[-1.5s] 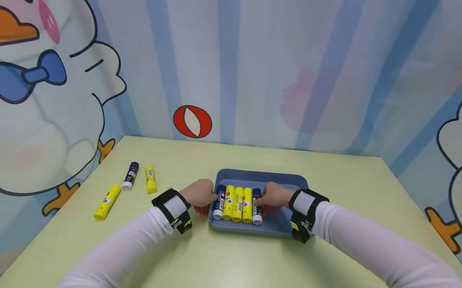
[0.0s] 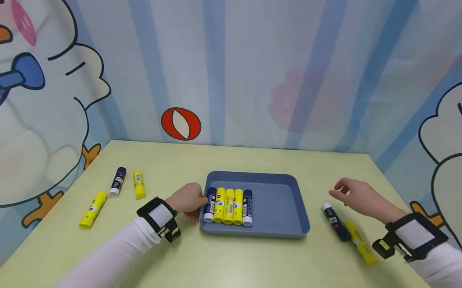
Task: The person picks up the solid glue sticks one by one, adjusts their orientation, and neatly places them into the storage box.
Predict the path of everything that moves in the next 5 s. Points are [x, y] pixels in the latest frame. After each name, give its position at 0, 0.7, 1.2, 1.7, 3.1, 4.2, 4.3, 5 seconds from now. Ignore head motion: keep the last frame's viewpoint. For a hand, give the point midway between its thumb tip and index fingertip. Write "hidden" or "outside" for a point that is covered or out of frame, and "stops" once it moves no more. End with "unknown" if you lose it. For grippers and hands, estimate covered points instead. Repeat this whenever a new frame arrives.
yellow glue stick: [360, 242] [360, 242] [357, 231] [354, 220] [288, 203] [293, 208] stops
right hand: [322, 188] [344, 224] unknown

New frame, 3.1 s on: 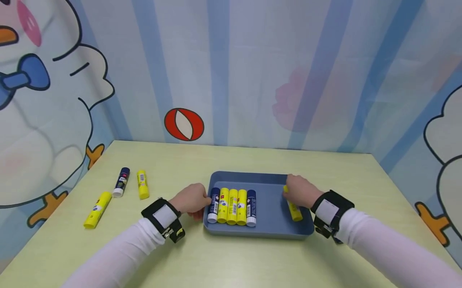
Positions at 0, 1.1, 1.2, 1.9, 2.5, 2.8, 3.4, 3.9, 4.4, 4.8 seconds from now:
navy glue stick with white base: [336, 223] [336, 223] [336, 223] [336, 223] [336, 223] [336, 223] [332, 223] [335, 215] [324, 198] [296, 185]
left hand: [209, 202] [209, 202] [209, 202] [209, 202] [209, 202] [209, 202] [209, 202] [209, 202] [211, 198] [224, 171]
right hand: [281, 187] [283, 192] [284, 191] [286, 181] [317, 186] [318, 203] [317, 208] [318, 199] [312, 181] [296, 172]

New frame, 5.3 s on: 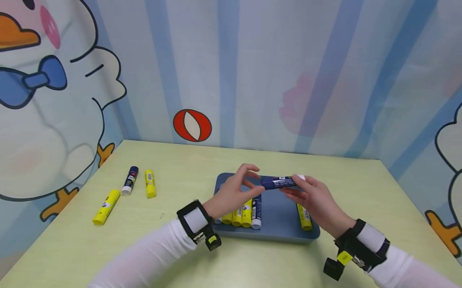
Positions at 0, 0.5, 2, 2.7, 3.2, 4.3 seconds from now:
navy glue stick with white base: [283, 182] [279, 187] [272, 200] [296, 197] [296, 207] [294, 213]
left hand: [258, 177] [260, 184] [250, 184] [218, 183] [215, 197] [215, 197]
right hand: [286, 174] [283, 178] [270, 202] [289, 198] [291, 206] [288, 206]

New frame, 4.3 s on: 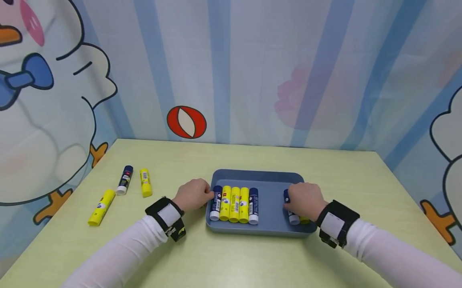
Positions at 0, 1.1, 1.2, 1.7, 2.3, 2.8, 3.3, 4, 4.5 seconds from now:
yellow glue stick: [146, 182] [146, 182] [146, 182] [146, 182] [146, 182] [146, 182] [156, 175] [211, 172] [240, 184]
left hand: [212, 194] [212, 194] [212, 194] [205, 189] [154, 174] [153, 181] [162, 173] [212, 173] [234, 182]
right hand: [285, 200] [300, 195] [299, 196] [300, 197] [300, 198] [300, 197] [300, 197] [300, 188] [260, 179]

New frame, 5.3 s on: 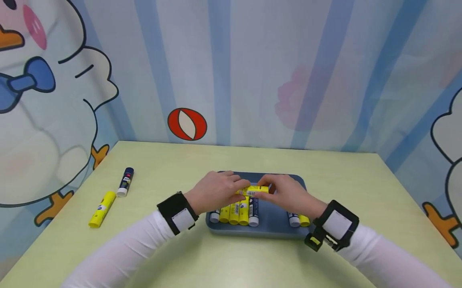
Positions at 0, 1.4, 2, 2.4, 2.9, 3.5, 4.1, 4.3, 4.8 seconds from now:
yellow glue stick: [253, 191] [288, 197] [282, 204] stops
left hand: [244, 189] [212, 195] [212, 195] [212, 195] [212, 196] [212, 195] [212, 194] [212, 196] [169, 181]
right hand: [254, 189] [287, 197] [281, 207] [277, 207] [277, 207] [287, 191] [300, 196] stops

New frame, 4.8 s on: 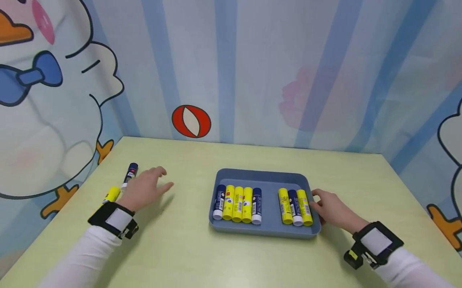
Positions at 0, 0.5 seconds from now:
left hand: [173, 178] [142, 166]

